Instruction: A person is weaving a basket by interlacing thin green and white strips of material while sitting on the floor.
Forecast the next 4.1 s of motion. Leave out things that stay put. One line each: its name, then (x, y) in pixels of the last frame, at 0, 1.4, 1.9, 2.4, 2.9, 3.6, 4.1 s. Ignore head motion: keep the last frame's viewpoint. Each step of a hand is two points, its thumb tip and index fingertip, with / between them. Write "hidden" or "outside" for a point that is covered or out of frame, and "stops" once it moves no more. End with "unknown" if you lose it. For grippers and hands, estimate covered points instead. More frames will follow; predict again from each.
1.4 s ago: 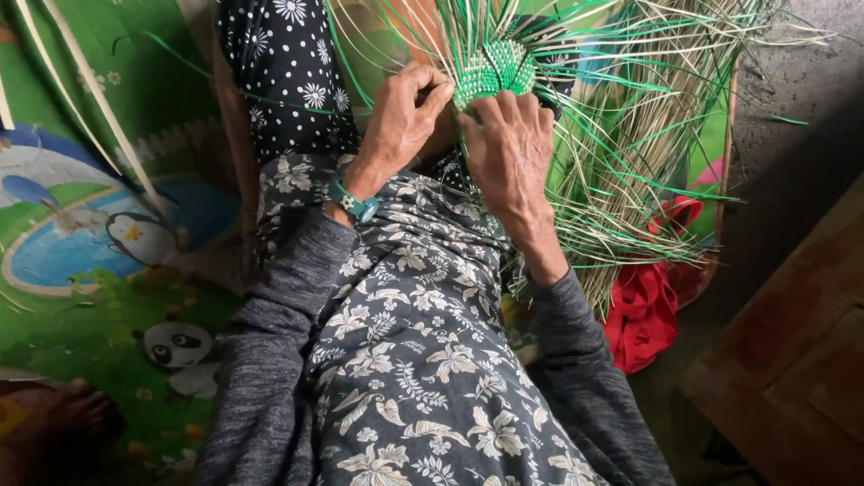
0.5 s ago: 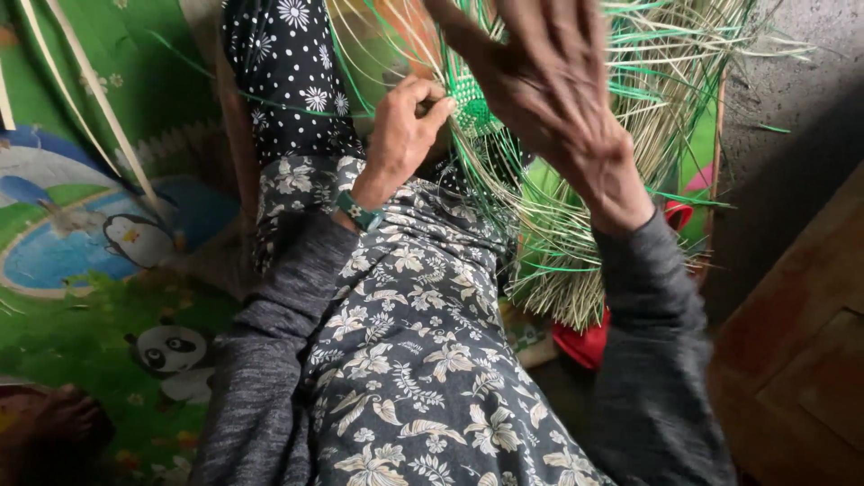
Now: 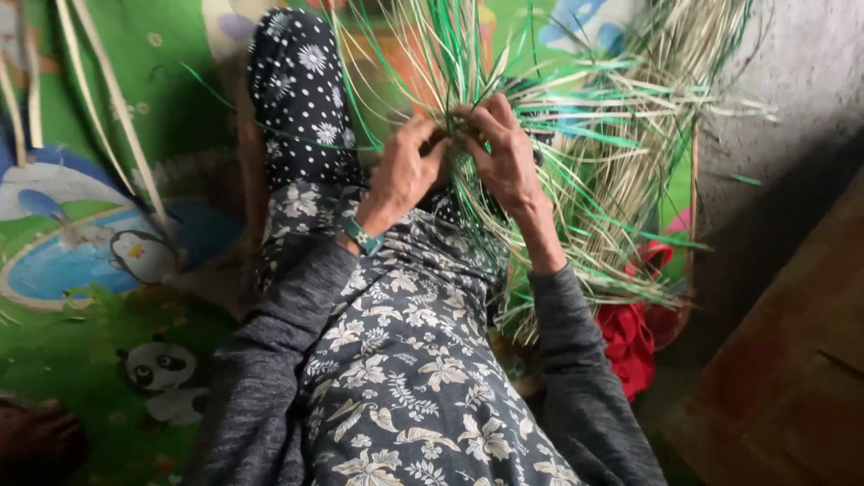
left hand: (452, 145)/(453, 136) (443, 148)/(446, 145) (451, 150)/(454, 146) (451, 137)/(441, 151) (453, 142)/(449, 145) (445, 136)/(433, 157) (450, 136)/(434, 154)
right hand: (459, 137)/(453, 109) (436, 134)/(440, 123) (461, 144)/(460, 138) (461, 154)/(450, 150) (449, 128)/(454, 126) (479, 146)/(467, 152) (688, 176)/(638, 239)

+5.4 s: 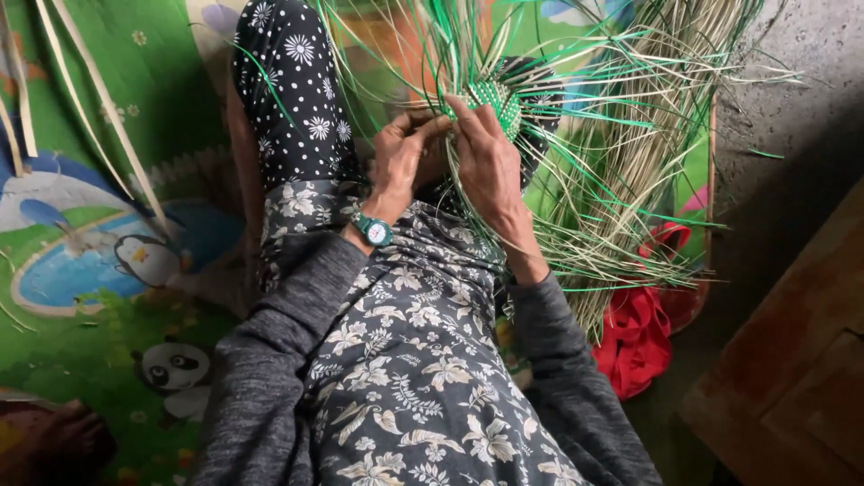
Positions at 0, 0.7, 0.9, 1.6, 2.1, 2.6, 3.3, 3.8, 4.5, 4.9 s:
green and white woven basket: (489, 112) (491, 112) (491, 112) (487, 134) (488, 124) (486, 128) (489, 124) (486, 138) (480, 136) (480, 128)
left hand: (452, 113)/(446, 112) (445, 121)/(443, 114) (450, 120)/(438, 106) (454, 120)/(440, 119) (443, 181)/(450, 160) (445, 129)/(433, 137) (440, 138)/(437, 146) (446, 146)/(441, 130) (440, 144)/(437, 139) (445, 145)/(441, 140)
right hand: (456, 128)/(447, 98) (449, 139)/(441, 105) (447, 139)/(442, 103) (475, 104)/(478, 98) (494, 144)/(493, 145) (476, 169)/(480, 160) (460, 146)/(454, 133) (449, 130)/(452, 131) (447, 143)/(455, 146) (449, 139)/(453, 135)

